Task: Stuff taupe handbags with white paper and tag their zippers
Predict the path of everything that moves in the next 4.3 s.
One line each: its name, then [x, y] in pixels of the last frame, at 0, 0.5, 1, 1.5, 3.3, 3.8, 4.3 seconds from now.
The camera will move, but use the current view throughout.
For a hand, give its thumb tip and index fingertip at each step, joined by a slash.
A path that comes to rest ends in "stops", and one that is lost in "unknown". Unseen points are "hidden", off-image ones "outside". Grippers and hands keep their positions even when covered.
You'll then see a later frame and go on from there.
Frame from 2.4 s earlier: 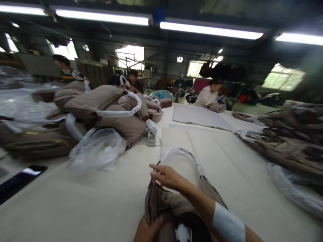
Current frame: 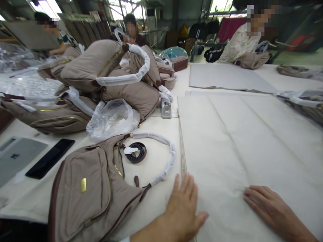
white paper sheet: [247, 161] [247, 161] [245, 157] [251, 159] [213, 153] [136, 161] hidden
left hand: [205, 211]/[198, 185] [253, 219]/[250, 197] [196, 190]/[196, 180] [195, 176]/[197, 176] [206, 174]/[201, 165] [154, 189]/[161, 177] unknown
right hand: [248, 202]/[245, 194] [198, 176]/[196, 167] [209, 172]/[208, 170] [210, 170]/[208, 168] [216, 179]/[200, 174] [180, 174]/[173, 168] [200, 183]/[195, 182]

